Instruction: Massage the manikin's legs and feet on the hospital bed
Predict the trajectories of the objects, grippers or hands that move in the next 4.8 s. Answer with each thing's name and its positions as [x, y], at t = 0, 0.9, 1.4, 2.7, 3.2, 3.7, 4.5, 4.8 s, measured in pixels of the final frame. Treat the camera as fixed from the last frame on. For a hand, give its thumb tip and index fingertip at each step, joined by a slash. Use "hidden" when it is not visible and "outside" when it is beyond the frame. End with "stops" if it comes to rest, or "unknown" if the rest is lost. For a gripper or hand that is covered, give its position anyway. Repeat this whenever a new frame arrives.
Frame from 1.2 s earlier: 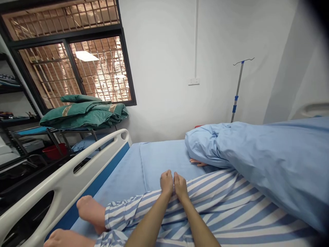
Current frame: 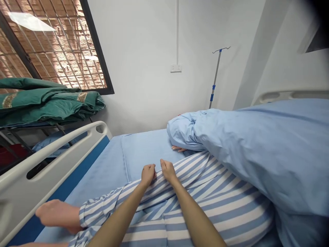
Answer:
left hand: [154, 164]/[155, 172] [160, 163]/[161, 169] [159, 164]/[161, 169] [164, 161]/[165, 166] [165, 161]/[165, 167] [163, 151]/[164, 156] [168, 161]/[168, 163] [167, 160]/[168, 163]
right hand: [162, 159]/[161, 169] [162, 161]/[160, 169] [163, 154]/[163, 162] [165, 153]/[165, 161] [167, 156]/[166, 162] [169, 155]/[167, 161] [167, 150]/[168, 158] [170, 153]/[170, 160]

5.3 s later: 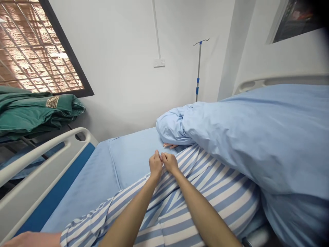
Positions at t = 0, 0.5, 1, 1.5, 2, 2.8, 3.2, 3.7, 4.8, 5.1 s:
left hand: [155, 152]/[162, 160] [162, 158]/[164, 163] [161, 158]/[164, 164] [163, 157]/[165, 165] [168, 152]/[171, 157] [171, 156]/[172, 159] [175, 150]/[175, 156] [177, 144]/[179, 149] [178, 151]/[181, 155] [157, 171]/[157, 182]
right hand: [163, 153]/[162, 161] [164, 152]/[164, 160] [161, 147]/[162, 154] [168, 149]/[168, 157] [174, 145]/[173, 153] [174, 141]/[171, 147] [177, 145]/[174, 149] [179, 142]/[175, 148] [179, 143]/[179, 150] [177, 144]/[177, 149]

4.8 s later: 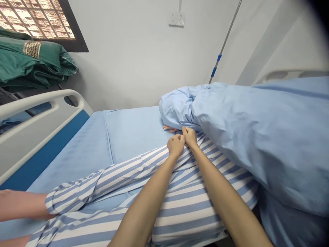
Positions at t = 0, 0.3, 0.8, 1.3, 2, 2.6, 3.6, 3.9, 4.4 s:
left hand: [181, 137]/[182, 141] [154, 155]/[153, 166] [64, 216]/[68, 222] [61, 220]/[70, 216] [42, 204]/[48, 211] [62, 182]/[73, 180] [68, 187]/[76, 181] [40, 198]/[46, 194] [64, 170]/[63, 176]
right hand: [184, 128]/[182, 135] [181, 129]/[180, 135] [176, 137]/[177, 140] [69, 179]/[79, 186] [57, 180]/[62, 190] [68, 171]/[73, 180] [66, 182]/[73, 189] [34, 191]/[44, 201] [71, 174]/[77, 183]

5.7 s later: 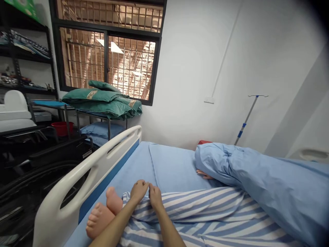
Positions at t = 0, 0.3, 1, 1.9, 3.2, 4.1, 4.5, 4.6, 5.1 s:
left hand: [145, 183]/[145, 189] [147, 191]/[147, 193] [148, 191]/[146, 195] [151, 191]/[150, 194] [152, 191]/[151, 196] [155, 190]/[153, 194] [154, 191]/[153, 196] [154, 191]/[153, 197] [158, 182]/[158, 189]
right hand: [150, 183]/[146, 195] [151, 184]/[147, 195] [150, 182]/[149, 190] [157, 180]/[154, 188] [157, 183]/[157, 191] [158, 181]/[157, 190] [159, 182]/[157, 191] [159, 184]/[158, 192] [162, 183]/[158, 190]

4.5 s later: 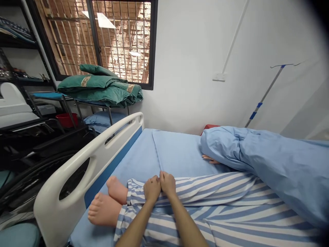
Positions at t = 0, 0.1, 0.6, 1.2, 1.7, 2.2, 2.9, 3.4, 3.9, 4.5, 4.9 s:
left hand: [158, 177]/[157, 181] [158, 177]/[157, 182] [161, 169]/[161, 175] [161, 176]/[160, 180] [162, 177]/[161, 181] [162, 175]/[161, 181] [164, 175]/[163, 178] [164, 176]/[163, 179] [170, 164]/[171, 169] [171, 176]/[169, 178] [170, 176]/[169, 178]
right hand: [161, 169]/[161, 177] [162, 170]/[161, 178] [165, 169]/[162, 176] [166, 169]/[162, 176] [168, 167]/[166, 174] [168, 169]/[168, 174] [168, 168]/[167, 176] [174, 168]/[173, 176] [176, 166]/[174, 175] [175, 167]/[173, 176] [177, 162]/[177, 171]

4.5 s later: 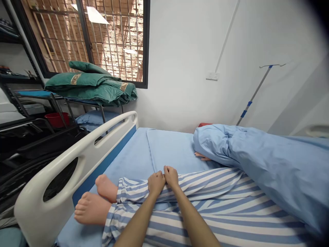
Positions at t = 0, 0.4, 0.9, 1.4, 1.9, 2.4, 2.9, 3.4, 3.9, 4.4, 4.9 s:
left hand: [162, 174]/[161, 177] [162, 175]/[161, 177] [163, 175]/[161, 179] [168, 170]/[168, 175] [167, 172]/[167, 176] [168, 173]/[167, 176] [170, 161]/[170, 167] [169, 167]/[169, 171] [170, 168]/[170, 172] [173, 169]/[173, 174] [177, 169]/[178, 175]
right hand: [166, 166]/[165, 174] [168, 161]/[169, 170] [168, 167]/[168, 175] [172, 166]/[170, 174] [171, 166]/[171, 175] [175, 168]/[174, 174] [175, 166]/[175, 173] [175, 166]/[175, 173] [179, 162]/[180, 170] [181, 164]/[181, 172] [182, 165]/[181, 172]

